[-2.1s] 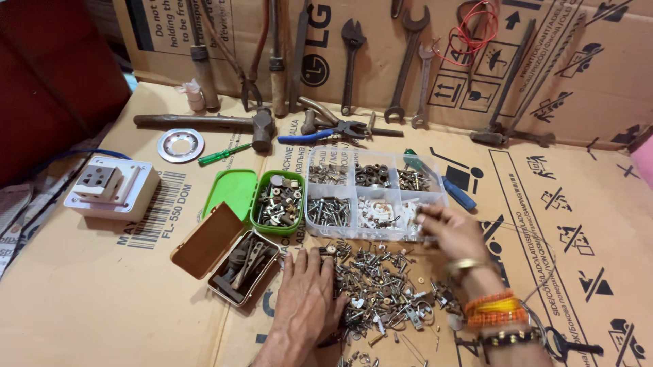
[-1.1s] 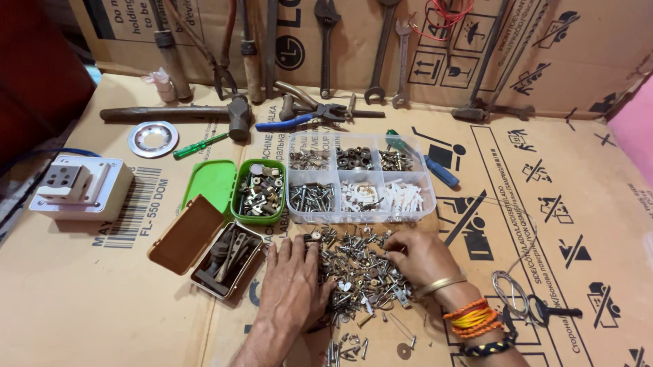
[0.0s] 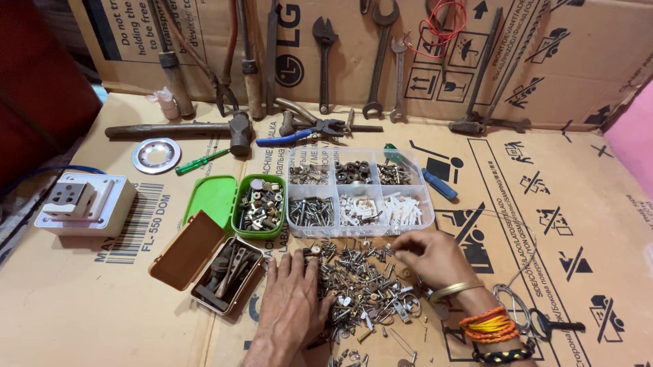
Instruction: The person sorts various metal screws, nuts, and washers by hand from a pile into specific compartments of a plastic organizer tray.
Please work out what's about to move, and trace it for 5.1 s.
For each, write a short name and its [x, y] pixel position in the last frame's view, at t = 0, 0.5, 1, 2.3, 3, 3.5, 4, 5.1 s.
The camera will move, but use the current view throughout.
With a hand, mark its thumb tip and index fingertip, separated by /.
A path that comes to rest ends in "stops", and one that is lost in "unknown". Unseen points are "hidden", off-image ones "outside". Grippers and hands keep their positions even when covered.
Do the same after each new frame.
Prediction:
small metal screw: [393, 248] [408, 174] hidden hidden hidden hidden hidden hidden
right hand: [399, 257]/[394, 253] [412, 175]/[413, 170] [422, 214]/[420, 209] [402, 241]/[397, 235] [414, 159]/[414, 153] [440, 226]/[440, 218] [435, 268]/[443, 265] [416, 179]/[415, 174]

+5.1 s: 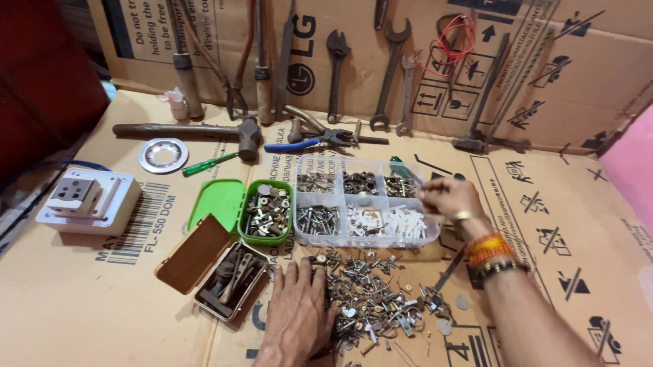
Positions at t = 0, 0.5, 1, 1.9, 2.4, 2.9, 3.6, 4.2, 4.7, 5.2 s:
thin metal pin: hidden hidden hidden [401, 257] [399, 240] hidden hidden hidden hidden hidden
left hand: [336, 308]/[316, 264] [336, 306]/[318, 265] [332, 307]/[315, 263] [333, 308]/[314, 266] [334, 308]/[315, 265] [333, 310]/[316, 268] [334, 308]/[317, 265] [336, 339]/[313, 281] [320, 304]/[308, 271] [312, 301]/[301, 270]
right hand: [423, 194]/[422, 189] [421, 216]/[420, 209] [410, 269]/[410, 258] [410, 258]/[409, 252] [404, 245]/[403, 237] [402, 257]/[403, 247] [392, 279]/[394, 274] [399, 272]/[397, 271] [398, 249]/[399, 241] [379, 257]/[373, 249]

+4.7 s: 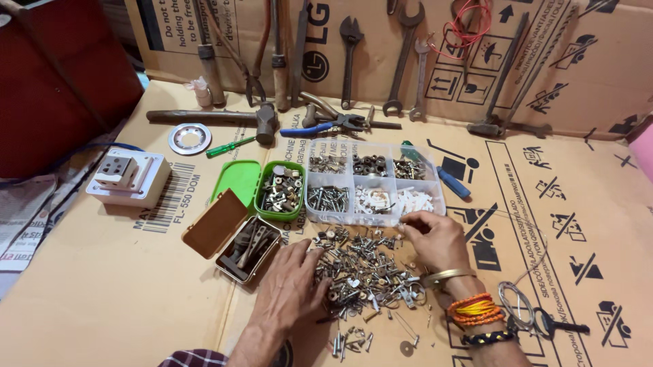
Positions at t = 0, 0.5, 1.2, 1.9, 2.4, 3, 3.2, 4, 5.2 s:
small brass screw: hidden hidden [342, 267] [339, 264] [312, 195] [289, 163] hidden hidden hidden
left hand: [326, 275]/[316, 245] [320, 272]/[310, 244] [320, 276]/[319, 256] [332, 268]/[328, 266] [332, 272]/[323, 256] [332, 271]/[323, 258] [314, 272]/[316, 261] [314, 275]/[310, 260] [326, 259]/[326, 256]
right hand: [403, 227]/[404, 219] [384, 234]/[378, 227] [350, 272]/[347, 264] [349, 272]/[342, 260] [316, 200]/[315, 191] [291, 167]/[291, 162] [351, 231]/[351, 222] [335, 243]/[331, 237] [339, 235]/[340, 225]

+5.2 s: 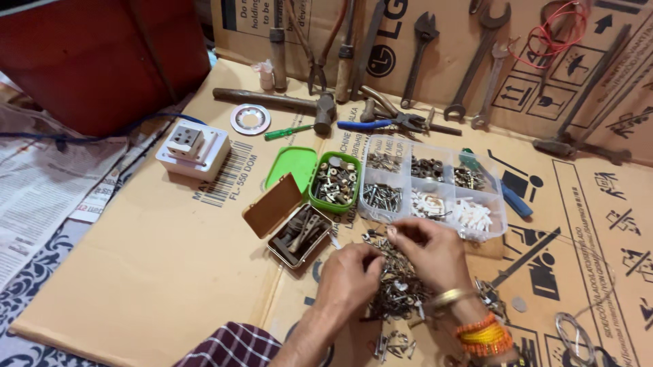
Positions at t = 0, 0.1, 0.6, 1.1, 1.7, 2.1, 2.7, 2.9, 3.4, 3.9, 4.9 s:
small dark screw: [387, 231] [373, 198] hidden hidden hidden hidden hidden hidden hidden hidden hidden
left hand: [380, 259]/[379, 256] [379, 263]/[377, 261] [378, 266]/[372, 261] [366, 271]/[362, 255] [366, 269]/[361, 249] [367, 272]/[362, 253] [367, 262]/[366, 260] [355, 257]/[358, 251] [361, 263]/[362, 254] [367, 270]/[365, 262] [379, 267]/[373, 257]
right hand: [394, 238]/[396, 228] [376, 206]/[379, 194] [335, 159]/[339, 149] [408, 257]/[408, 246] [394, 256]/[389, 247] [392, 259]/[394, 254] [386, 257]/[384, 256] [387, 267]/[386, 258] [374, 281]/[370, 266] [387, 259]/[383, 248] [473, 210]/[479, 202]

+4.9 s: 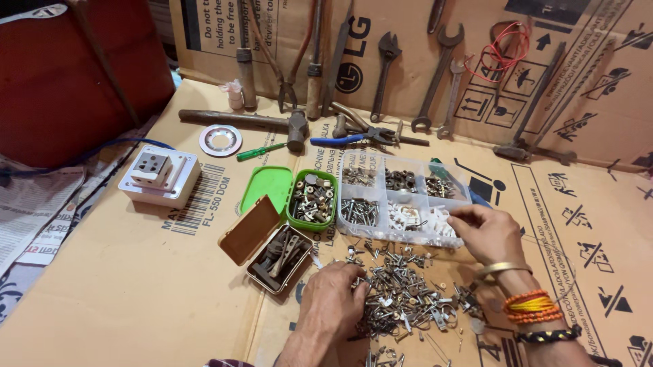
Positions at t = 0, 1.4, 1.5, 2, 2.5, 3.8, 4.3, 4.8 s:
small metal ring fitting: hidden hidden hidden hidden hidden hidden [347, 278] [369, 269]
left hand: [365, 285]/[359, 275] [363, 287]/[359, 276] [363, 287]/[359, 275] [360, 291]/[356, 281] [361, 290]/[356, 279] [349, 282]/[345, 273] [349, 282]/[346, 270] [359, 282]/[351, 273]
right hand: [450, 221]/[454, 212] [462, 254]/[463, 257] [456, 278]/[460, 277] [420, 290]/[426, 282] [449, 281]/[446, 271] [404, 275]/[402, 267] [379, 266]/[370, 257] [377, 269]/[368, 256]

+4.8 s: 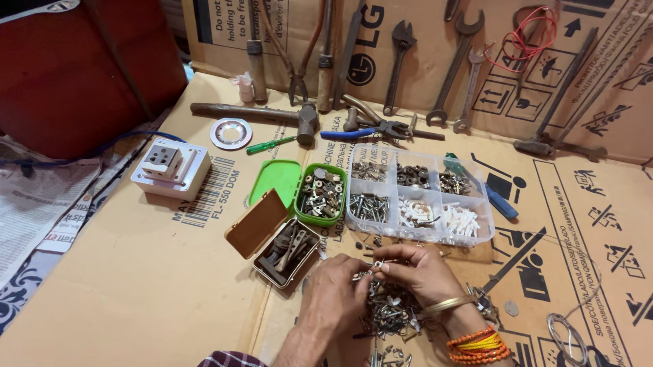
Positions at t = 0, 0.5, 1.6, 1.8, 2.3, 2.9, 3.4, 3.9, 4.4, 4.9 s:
small metal ring fitting: [377, 266] [389, 260] hidden hidden hidden hidden hidden hidden hidden hidden
small silver washer: hidden hidden hidden hidden hidden [421, 249] [392, 196] hidden hidden hidden
right hand: [385, 266]/[377, 253] [391, 262]/[389, 259] [461, 226]/[461, 221] [460, 246]/[460, 240] [438, 280]/[437, 277] [431, 257]/[430, 248] [392, 195]/[394, 190] [436, 262]/[437, 254] [416, 276]/[418, 272] [410, 280]/[414, 279]

